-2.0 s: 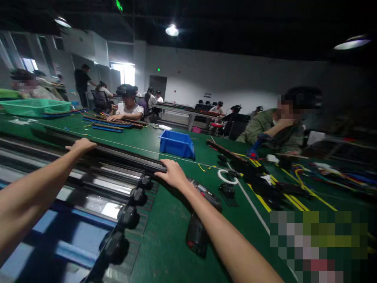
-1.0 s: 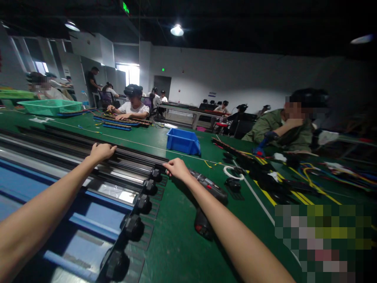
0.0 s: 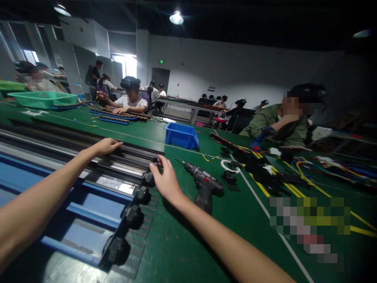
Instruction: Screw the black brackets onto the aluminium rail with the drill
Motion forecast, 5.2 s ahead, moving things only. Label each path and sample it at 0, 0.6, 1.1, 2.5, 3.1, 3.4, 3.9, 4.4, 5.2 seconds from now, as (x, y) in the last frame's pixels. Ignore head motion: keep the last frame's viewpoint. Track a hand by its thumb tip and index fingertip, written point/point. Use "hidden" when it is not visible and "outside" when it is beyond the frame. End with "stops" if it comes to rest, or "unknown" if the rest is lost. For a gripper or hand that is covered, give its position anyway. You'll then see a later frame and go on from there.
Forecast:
right hand: (156, 161)/(160, 154) outside/(95, 234) (90, 282)/(91, 228) (130, 189)/(127, 177) (133, 184)/(126, 176) (132, 184)/(125, 175) (128, 183)/(122, 175) stops

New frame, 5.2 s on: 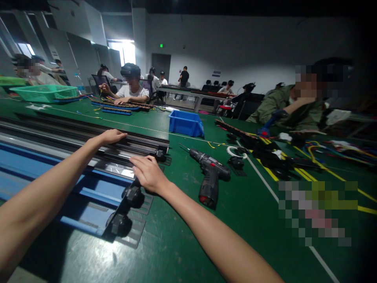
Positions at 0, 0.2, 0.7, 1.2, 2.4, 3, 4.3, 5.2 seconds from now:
left hand: (128, 135)/(123, 140) (128, 135)/(123, 141) (127, 135)/(123, 140) (127, 136)/(123, 141) (128, 136)/(123, 141) (128, 136)/(123, 141) (128, 135)/(124, 138) (149, 151)/(142, 153)
right hand: (134, 168)/(128, 160) (134, 169)/(128, 160) (163, 155)/(162, 149) (163, 162)/(160, 155) (159, 162)/(156, 154) stops

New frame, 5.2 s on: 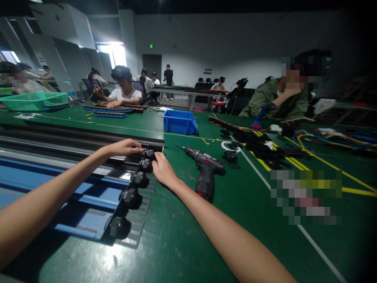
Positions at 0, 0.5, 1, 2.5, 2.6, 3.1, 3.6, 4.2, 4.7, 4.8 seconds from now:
left hand: (144, 151)/(137, 155) (145, 151)/(138, 155) (145, 151)/(139, 155) (123, 138)/(120, 141) stops
right hand: (155, 160)/(152, 154) (155, 160)/(152, 154) (155, 159)/(152, 153) (157, 159)/(157, 147) (158, 159)/(157, 147) (158, 159)/(158, 146) (168, 140)/(168, 129) (50, 276)/(67, 217) (79, 240)/(64, 232) (77, 243)/(61, 233)

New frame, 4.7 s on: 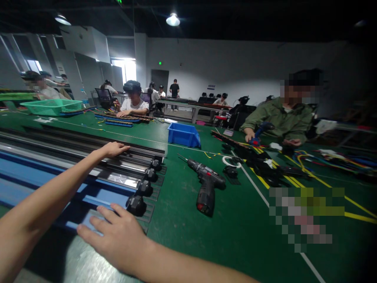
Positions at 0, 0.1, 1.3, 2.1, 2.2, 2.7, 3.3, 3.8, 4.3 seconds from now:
black plastic bracket: (230, 173) (230, 173) (230, 173) (230, 173) (230, 173) (230, 170) (230, 168) (227, 162) (225, 166)
left hand: (129, 148)/(126, 149) (130, 148)/(126, 149) (124, 154)/(119, 158) (123, 155)/(118, 159) (123, 155)/(119, 158) (122, 156)/(120, 156) stops
right hand: (95, 239)/(83, 230) (94, 240)/(81, 230) outside/(38, 278) outside outside (203, 156)/(202, 149) (226, 172)/(228, 166) (226, 164)/(228, 157) (221, 170)/(227, 158)

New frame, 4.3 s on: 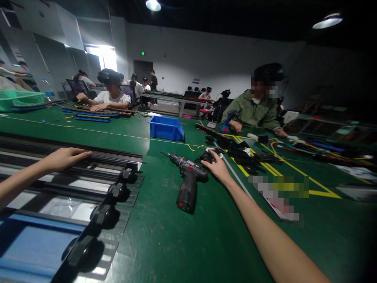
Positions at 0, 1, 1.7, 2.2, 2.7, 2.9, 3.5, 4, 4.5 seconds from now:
black plastic bracket: (207, 157) (166, 137) (144, 165) stops
right hand: (203, 161)/(209, 149) (166, 143)/(171, 129) (150, 169)/(148, 157) (149, 172)/(144, 159) (148, 176)/(143, 159) (148, 176)/(141, 160) (148, 175)/(140, 160) (164, 150)/(161, 143) (206, 166)/(210, 167)

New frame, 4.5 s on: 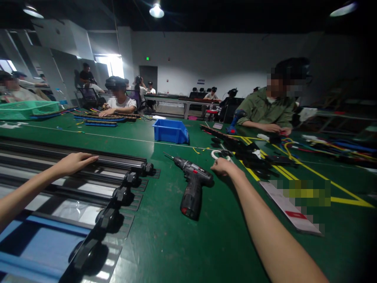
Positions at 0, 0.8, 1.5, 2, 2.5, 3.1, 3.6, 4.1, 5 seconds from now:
black cordless drill: (194, 177) (194, 177) (194, 177) (195, 180) (196, 178) (202, 181) (184, 189) (181, 190) (193, 184)
long thin screw: hidden (156, 173) (148, 181) hidden hidden hidden (134, 161) (133, 163) (153, 157)
left hand: (97, 159)/(97, 158) (157, 185)/(160, 175) (151, 189)/(150, 188) (138, 172)/(139, 171) (135, 169)/(135, 170) (133, 164)/(133, 164) (127, 158)/(129, 157) (129, 161)/(130, 160) (128, 163)/(130, 157)
right hand: (212, 170)/(215, 171) (151, 173)/(155, 180) (171, 171)/(174, 180) (187, 181)/(192, 190) (195, 181)/(196, 190) (205, 178)/(197, 173) (186, 181)/(172, 186) (183, 183)/(171, 188) (189, 185)/(184, 179)

